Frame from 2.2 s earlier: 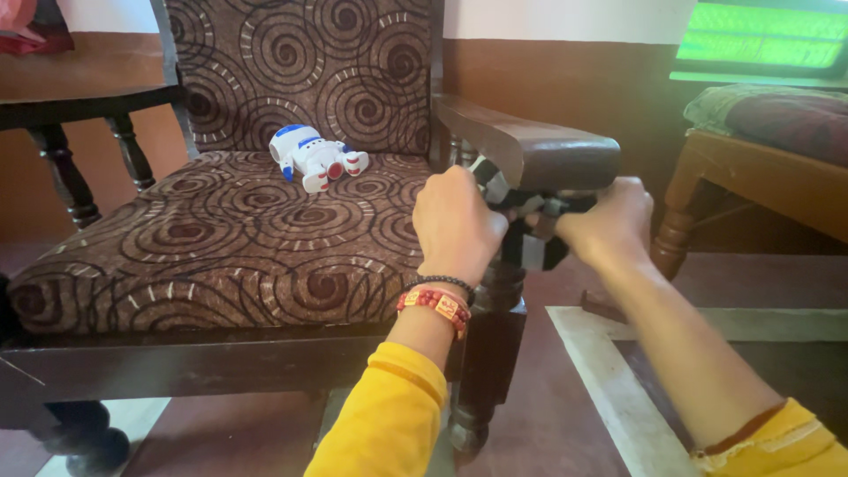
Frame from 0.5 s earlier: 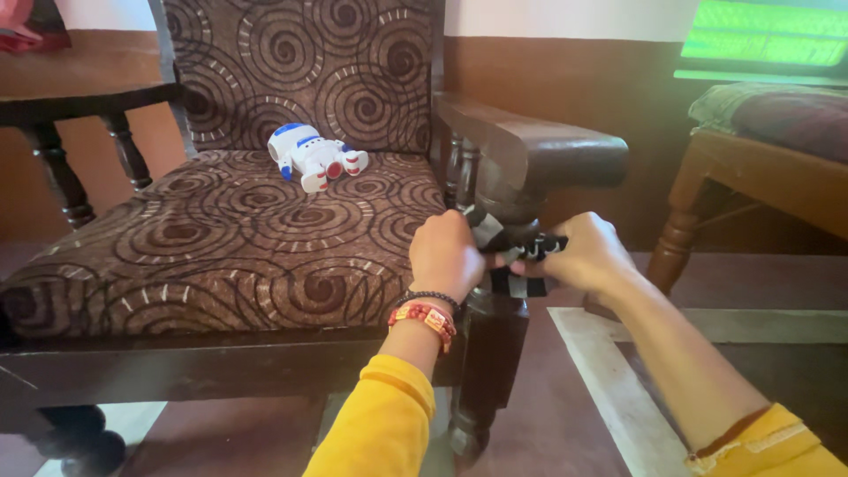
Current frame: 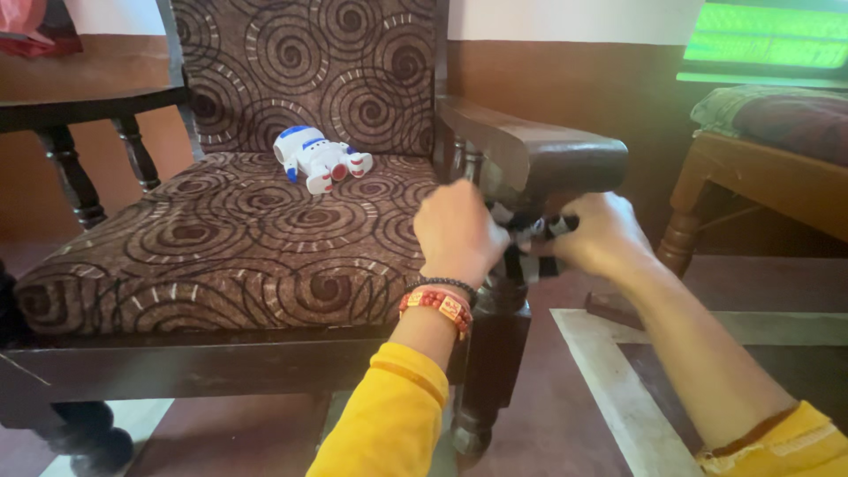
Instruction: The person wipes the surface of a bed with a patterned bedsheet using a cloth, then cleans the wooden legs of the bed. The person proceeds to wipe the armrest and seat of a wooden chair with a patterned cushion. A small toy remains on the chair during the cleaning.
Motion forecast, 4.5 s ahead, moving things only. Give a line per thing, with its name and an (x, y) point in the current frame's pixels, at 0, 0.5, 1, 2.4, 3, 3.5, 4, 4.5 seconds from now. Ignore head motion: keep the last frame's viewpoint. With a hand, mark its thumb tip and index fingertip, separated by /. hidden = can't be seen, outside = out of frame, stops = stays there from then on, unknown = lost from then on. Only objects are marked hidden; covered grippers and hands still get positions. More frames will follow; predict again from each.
black and grey checkered cloth: (527, 241) (525, 202) (516, 197) (615, 192) (583, 158) (547, 134) (493, 163) (476, 247)
left hand: (492, 226)/(475, 216) (491, 178)/(482, 170) (508, 188)/(486, 180) (597, 150)/(546, 154) (555, 123)/(543, 131) (534, 111)/(515, 112) (509, 166)/(503, 141) (467, 275)/(465, 263)
right hand: (529, 249)/(548, 220) (547, 182)/(565, 155) (544, 193)/(565, 178) (646, 169)/(619, 168) (583, 131)/(568, 127) (559, 126)/(546, 134) (542, 159)/(546, 159) (515, 268)/(494, 252)

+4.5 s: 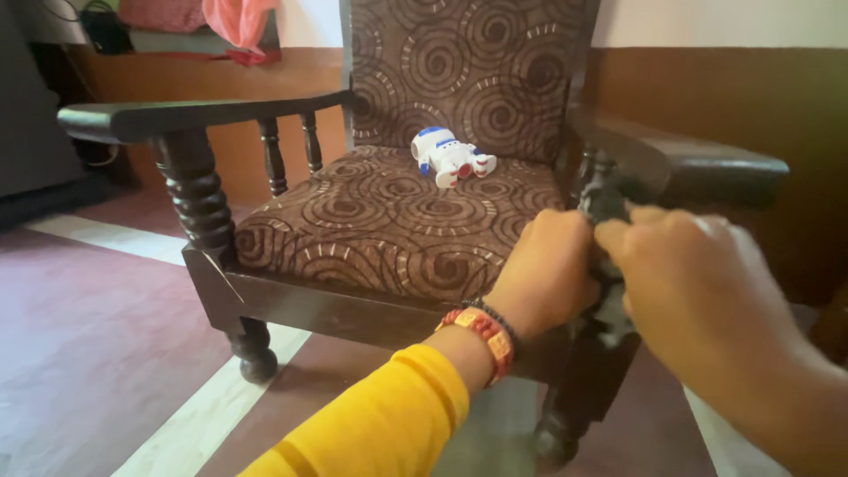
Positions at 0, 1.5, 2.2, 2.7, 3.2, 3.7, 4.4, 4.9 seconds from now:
black and grey checkered cloth: (604, 252) (306, 278) (412, 322) (474, 326) (379, 314) (291, 289) (318, 302) (425, 316)
left hand: (590, 277)/(590, 265) (284, 294)/(289, 294) (413, 299)/(412, 301) (465, 300)/(467, 305) (370, 294)/(371, 296) (272, 289)/(282, 276) (299, 293)/(304, 293) (415, 314)/(418, 317)
right hand: (643, 275)/(623, 258) (309, 305)/(311, 307) (423, 331)/(418, 321) (488, 326)/(483, 315) (393, 309)/(394, 313) (302, 298)/(297, 298) (343, 315)/(321, 303) (443, 334)/(429, 315)

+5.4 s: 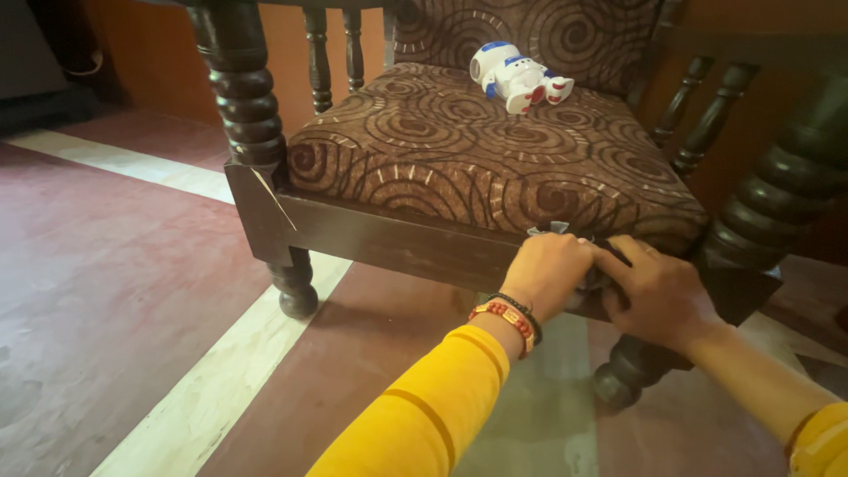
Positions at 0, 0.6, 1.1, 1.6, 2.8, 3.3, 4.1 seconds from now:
black and grey checkered cloth: (587, 262) (502, 247) (449, 236) (472, 243) (566, 264) (450, 240) (446, 230)
left hand: (578, 271)/(586, 269) (489, 241)/(485, 248) (426, 232)/(429, 233) (447, 235)/(450, 233) (549, 255)/(549, 259) (434, 222)/(436, 220) (432, 229)/(427, 218)
right hand: (612, 290)/(592, 250) (537, 285)/(504, 234) (474, 256)/(453, 235) (502, 269)/(480, 239) (566, 274)/(572, 249) (482, 261)/(457, 226) (468, 266)/(450, 218)

